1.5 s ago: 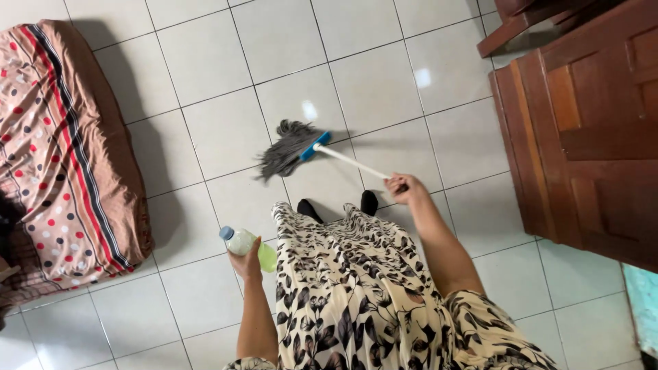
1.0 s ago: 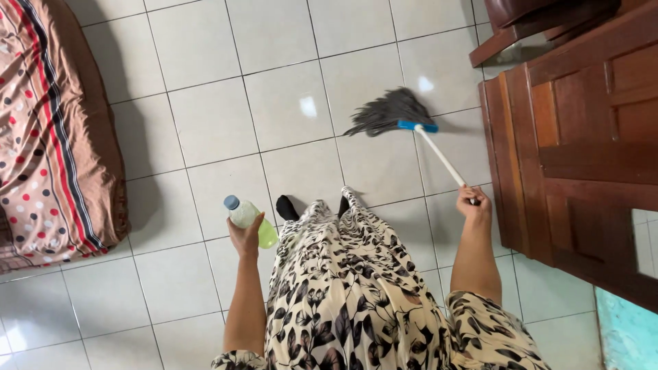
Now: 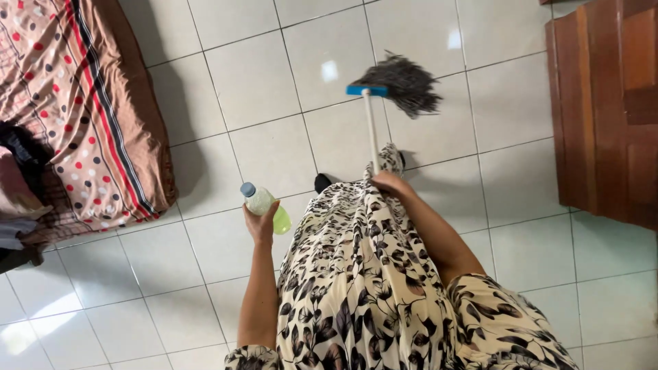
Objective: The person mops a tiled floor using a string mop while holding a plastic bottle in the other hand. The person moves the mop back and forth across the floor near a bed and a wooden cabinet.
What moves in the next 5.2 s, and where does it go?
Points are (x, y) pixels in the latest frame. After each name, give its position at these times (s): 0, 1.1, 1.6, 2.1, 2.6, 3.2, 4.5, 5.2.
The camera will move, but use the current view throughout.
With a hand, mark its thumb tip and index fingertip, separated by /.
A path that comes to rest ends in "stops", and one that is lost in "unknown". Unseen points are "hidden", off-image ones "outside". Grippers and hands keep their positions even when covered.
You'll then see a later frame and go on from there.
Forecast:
string mop with blue head and white handle: (366, 94) (360, 107) (518, 122) (489, 128) (376, 119) (285, 93) (159, 119) (188, 144)
plastic bottle of yellow-green liquid: (266, 208) (262, 226) (285, 233) (282, 232) (246, 239) (217, 247) (178, 265) (158, 283)
left hand: (282, 199)/(255, 197) (279, 217)/(251, 217) (303, 225)/(273, 221) (299, 225)/(272, 224) (262, 231)/(236, 228) (229, 237)/(208, 237) (188, 257)/(172, 257) (174, 279)/(149, 272)
right hand: (369, 189)/(371, 190) (428, 157)/(419, 159) (535, 186)/(531, 185) (456, 206)/(462, 209) (380, 219)/(382, 220) (319, 188)/(321, 187) (248, 190)/(252, 184) (248, 179)/(243, 183)

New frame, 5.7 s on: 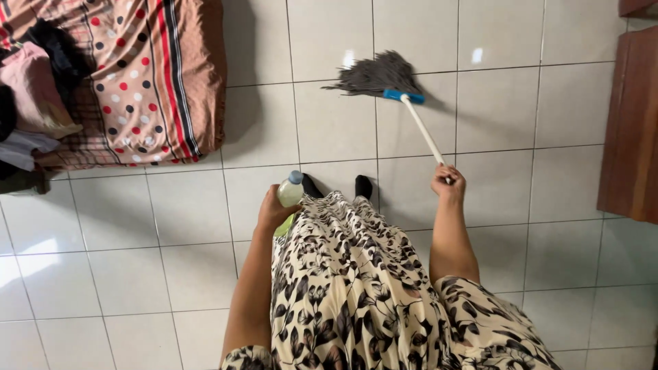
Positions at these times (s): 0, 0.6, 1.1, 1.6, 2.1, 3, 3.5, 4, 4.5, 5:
string mop with blue head and white handle: (404, 98) (472, 143) (404, 121) (293, 116) (253, 126) (362, 140) (464, 168) (384, 110) (274, 105) (312, 118)
plastic bottle of yellow-green liquid: (288, 200) (334, 203) (303, 205) (241, 232) (223, 264) (250, 227) (255, 230) (229, 228) (211, 258) (224, 234)
left hand: (305, 207)/(283, 186) (356, 185)/(334, 189) (321, 189)/(294, 189) (256, 229)/(232, 220) (242, 252)/(217, 250) (266, 222)/(240, 219) (268, 222)/(241, 220) (245, 222)/(215, 219) (226, 245)/(194, 244) (243, 223)/(208, 223)
right hand: (449, 161)/(440, 160) (474, 219)/(467, 220) (406, 208)/(408, 216) (315, 213)/(324, 206) (321, 208)/(325, 193) (434, 196)/(429, 196) (456, 213)/(451, 209) (355, 173)/(352, 183) (312, 197)/(314, 197) (361, 171)/(356, 175)

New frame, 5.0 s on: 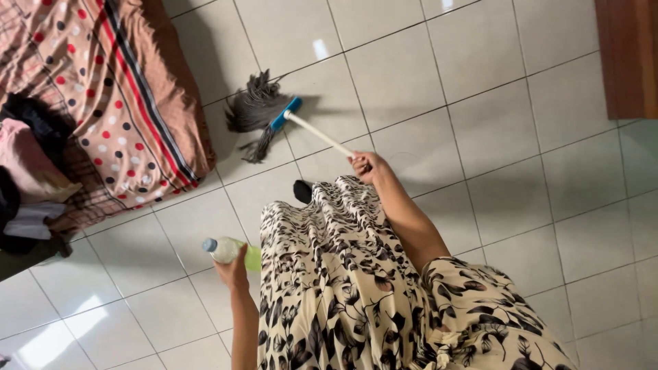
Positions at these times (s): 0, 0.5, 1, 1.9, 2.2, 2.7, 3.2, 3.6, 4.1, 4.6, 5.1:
string mop with blue head and white handle: (288, 114) (426, 82) (450, 99) (272, 160) (307, 165) (422, 174) (515, 182) (467, 158) (353, 144) (324, 206) (400, 134)
plastic bottle of yellow-green liquid: (233, 253) (277, 222) (276, 250) (258, 321) (268, 297) (302, 277) (325, 272) (318, 276) (304, 308) (311, 303) (342, 254)
left hand: (248, 237)/(216, 246) (290, 208)/(259, 210) (287, 234)/(257, 240) (273, 311)/(251, 318) (284, 284)/(253, 285) (318, 264)/(284, 264) (342, 261)/(312, 259) (335, 265)/(298, 263) (320, 293)/(287, 295) (331, 291)/(301, 292) (359, 244)/(330, 240)
right hand: (353, 153)/(349, 159) (482, 139)/(470, 137) (425, 149)/(431, 149) (325, 216)/(325, 216) (371, 213)/(369, 217) (496, 224)/(499, 227) (503, 238)/(499, 234) (443, 225)/(448, 231) (380, 230)/(384, 224) (372, 234)/(370, 233) (458, 170)/(454, 173)

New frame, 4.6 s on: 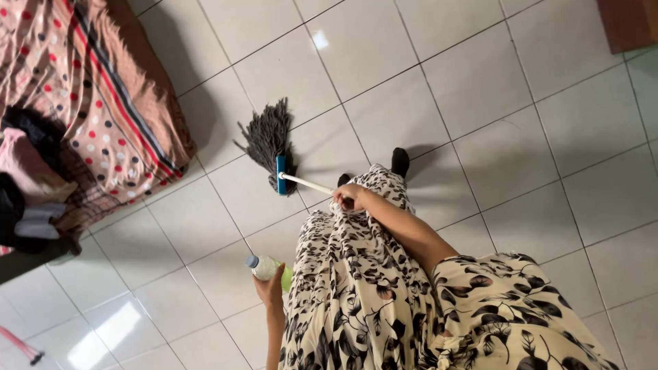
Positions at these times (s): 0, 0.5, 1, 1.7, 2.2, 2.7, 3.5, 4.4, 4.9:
string mop with blue head and white handle: (282, 176) (350, 93) (520, 59) (438, 81) (357, 164) (448, 53) outside (551, 89) (403, 148)
plastic bottle of yellow-green liquid: (270, 271) (291, 217) (355, 192) (346, 216) (340, 203) (393, 186) (429, 143) (380, 188) (377, 215)
left hand: (289, 257)/(262, 262) (307, 206)/(278, 205) (373, 185)/(341, 180) (365, 207)/(329, 198) (365, 199)/(329, 193) (412, 179)/(377, 177) (449, 145)/(415, 128) (397, 193)/(370, 172) (398, 217)/(365, 200)
right hand: (334, 200)/(333, 200) (418, 125)/(415, 129) (567, 129)/(556, 128) (460, 174)/(461, 184) (410, 175)/(413, 182) (520, 80)/(517, 85) (648, 83)/(634, 82) (517, 176)/(513, 190) (463, 203)/(469, 211)

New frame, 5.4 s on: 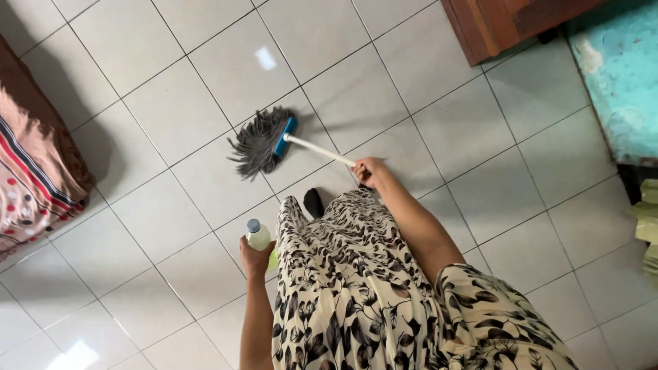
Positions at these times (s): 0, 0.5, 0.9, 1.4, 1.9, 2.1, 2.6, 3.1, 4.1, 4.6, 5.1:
string mop with blue head and white handle: (287, 137) (374, 71) (434, 93) (403, 114) (323, 132) (283, 163) (273, 203) (337, 164) (382, 172) (270, 164) (161, 134)
plastic bottle of yellow-green liquid: (261, 242) (292, 230) (293, 225) (286, 234) (250, 268) (246, 278) (261, 300) (237, 297) (215, 313) (216, 330) (188, 346)
left hand: (280, 238)/(248, 229) (307, 230)/(277, 220) (310, 225)/(281, 212) (305, 219)/(285, 218) (261, 254)/(237, 252) (260, 268)/(234, 266) (272, 286)/(245, 291) (249, 284)/(223, 289) (225, 302)/(202, 307) (222, 317)/(202, 325) (188, 334)/(180, 343)
right hand: (354, 161)/(351, 168) (442, 122)/(432, 125) (473, 159)/(463, 157) (425, 192)/(419, 199) (362, 217)/(361, 219) (349, 250)/(355, 241) (347, 216)/(346, 220) (419, 202)/(411, 202) (370, 206)/(375, 201) (306, 241)/(318, 233) (246, 197)/(251, 189)

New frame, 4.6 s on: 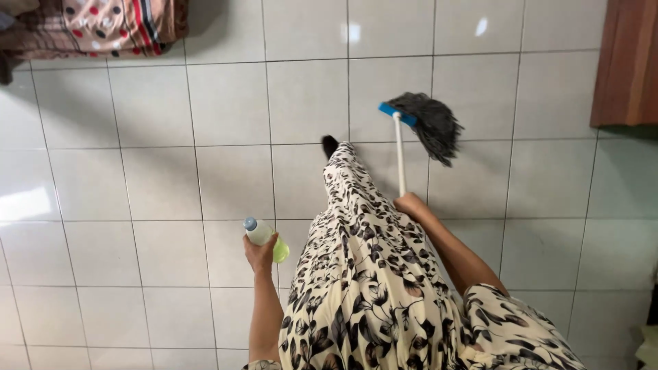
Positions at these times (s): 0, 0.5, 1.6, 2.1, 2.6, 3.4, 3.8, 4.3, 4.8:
string mop with blue head and white handle: (397, 116) (302, 33) (221, 61) (230, 100) (339, 113) (387, 150) (292, 82) (212, 84) (232, 113)
plastic bottle of yellow-green liquid: (266, 239) (237, 239) (182, 212) (165, 217) (175, 211) (175, 214) (146, 182) (128, 191) (146, 177)
left hand: (280, 230)/(253, 228) (246, 228)/(226, 233) (194, 202)/(178, 206) (181, 210)/(158, 206) (193, 208)/(167, 200) (191, 208)/(165, 200) (161, 184)/(137, 169) (144, 190)/(119, 175) (167, 179)/(142, 164)
right hand: (391, 203)/(397, 204) (344, 135)/(348, 132) (287, 136)/(293, 137) (264, 152)/(264, 156) (369, 186)/(364, 185) (349, 199)/(352, 201) (271, 165)/(273, 169) (232, 176)/(238, 178) (271, 175)/(273, 177)

